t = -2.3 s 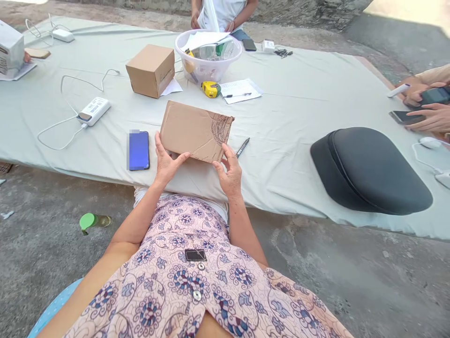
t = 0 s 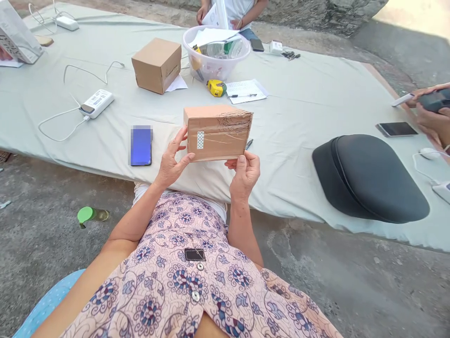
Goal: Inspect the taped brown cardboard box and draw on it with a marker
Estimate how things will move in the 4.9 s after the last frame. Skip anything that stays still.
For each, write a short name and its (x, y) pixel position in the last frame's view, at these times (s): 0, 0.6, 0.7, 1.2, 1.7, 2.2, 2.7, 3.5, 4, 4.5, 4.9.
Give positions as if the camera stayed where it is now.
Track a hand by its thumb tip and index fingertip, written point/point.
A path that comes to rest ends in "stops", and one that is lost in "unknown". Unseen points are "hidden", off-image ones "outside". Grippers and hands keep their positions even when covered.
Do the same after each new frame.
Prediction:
taped brown cardboard box: (217, 133) (213, 135) (212, 135) (202, 130) (197, 130) (199, 129) (201, 132) (212, 131) (232, 133) (238, 145) (237, 148)
left hand: (193, 156)/(186, 126) (208, 164)/(187, 127) (207, 163)/(186, 126) (205, 163)/(190, 131) (207, 168)/(208, 145) (207, 167)/(206, 138) (210, 173)/(213, 152) (202, 160)/(190, 152) (214, 175)/(201, 165) (210, 184)/(201, 172) (207, 187)/(199, 174)
right hand: (243, 155)/(239, 153) (210, 160)/(234, 151) (210, 159)/(231, 153) (225, 156)/(223, 156) (224, 160)/(224, 158) (196, 163)/(233, 135) (230, 151)/(230, 144) (210, 162)/(206, 158) (210, 167)/(231, 143) (239, 143)/(280, 113) (281, 122)/(273, 118)

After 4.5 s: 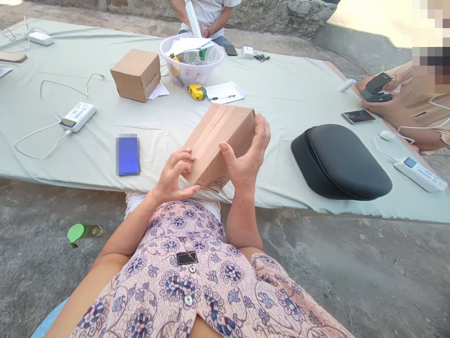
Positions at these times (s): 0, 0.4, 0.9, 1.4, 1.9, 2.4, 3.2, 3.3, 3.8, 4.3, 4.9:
taped brown cardboard box: (220, 146) (219, 149) (204, 152) (195, 158) (190, 159) (178, 148) (188, 129) (187, 128) (192, 133) (189, 135) (188, 135)
left hand: (199, 186)/(189, 175) (196, 189)/(187, 177) (179, 192)/(170, 177) (178, 179)/(165, 168) (167, 179)/(158, 170) (156, 162)/(153, 158) (167, 146)/(176, 145) (165, 144)/(169, 145) (173, 149)/(174, 144) (173, 156)/(174, 145) (165, 155)/(157, 145)
right hand: (220, 144)/(252, 114) (254, 121)/(248, 118) (236, 118)/(226, 122) (195, 129)/(193, 133) (225, 129)/(219, 131) (205, 150)/(203, 135) (201, 163)/(210, 140) (197, 162)/(207, 140) (197, 155)/(200, 141) (201, 158)/(200, 146) (184, 161)/(191, 150)

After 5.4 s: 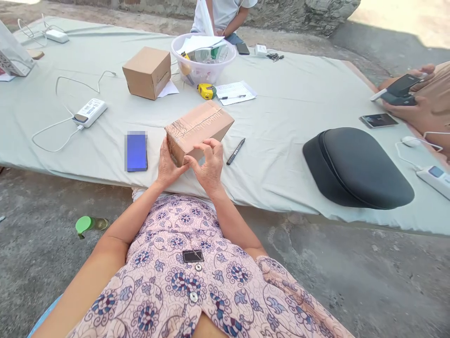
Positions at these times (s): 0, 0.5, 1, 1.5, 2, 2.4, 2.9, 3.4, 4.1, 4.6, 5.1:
taped brown cardboard box: (198, 131) (198, 134) (201, 135) (202, 140) (203, 147) (203, 142) (205, 145) (204, 142) (204, 142) (203, 142) (203, 139)
black marker pen: (236, 151) (240, 143) (235, 140) stops
left hand: (191, 164)/(165, 135) (186, 164)/(162, 135) (188, 165)/(166, 135) (185, 166)/(171, 136) (168, 156)/(171, 142) (166, 148)/(177, 138) unknown
right hand: (187, 154)/(194, 147) (224, 156)/(223, 157) (187, 150)/(211, 122) (209, 141)/(232, 121) (240, 135)/(232, 130) (235, 147)/(232, 135) (236, 152)/(233, 140) (234, 148)/(233, 139) (234, 147)/(231, 139) (233, 147)/(230, 140) (235, 142)/(229, 141)

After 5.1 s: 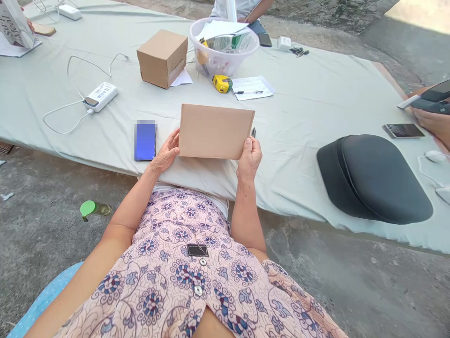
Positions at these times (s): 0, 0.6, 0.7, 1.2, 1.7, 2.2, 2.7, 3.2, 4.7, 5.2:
left hand: (178, 149)/(183, 127) (185, 145)/(183, 132) (187, 145)/(181, 131) (196, 142)/(180, 134) (184, 143)/(179, 134) (195, 150)/(177, 135) (193, 147)/(176, 136) (175, 142)/(175, 139) (202, 145)/(178, 123) (184, 138)/(179, 124)
right hand: (249, 139)/(242, 137) (231, 140)/(247, 129) (221, 141)/(246, 127) (218, 143)/(240, 128) (228, 150)/(237, 142) (211, 150)/(238, 143) (216, 151)/(236, 142) (237, 151)/(244, 143) (230, 148)/(248, 134) (245, 149)/(248, 135)

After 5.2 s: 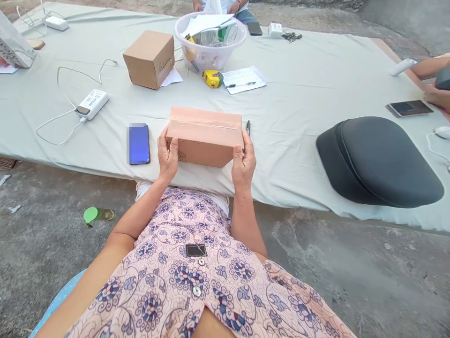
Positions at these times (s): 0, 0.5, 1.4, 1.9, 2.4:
taped brown cardboard box: (205, 136) (205, 136) (204, 129) (211, 116) (222, 118)
left hand: (175, 139)/(170, 126) (198, 145)/(167, 125) (170, 146)/(169, 146) (192, 117)/(196, 119) (205, 114)/(206, 116)
right hand: (237, 144)/(240, 130) (212, 146)/(238, 131) (221, 159)/(223, 158) (210, 156)/(211, 167) (225, 151)/(225, 157)

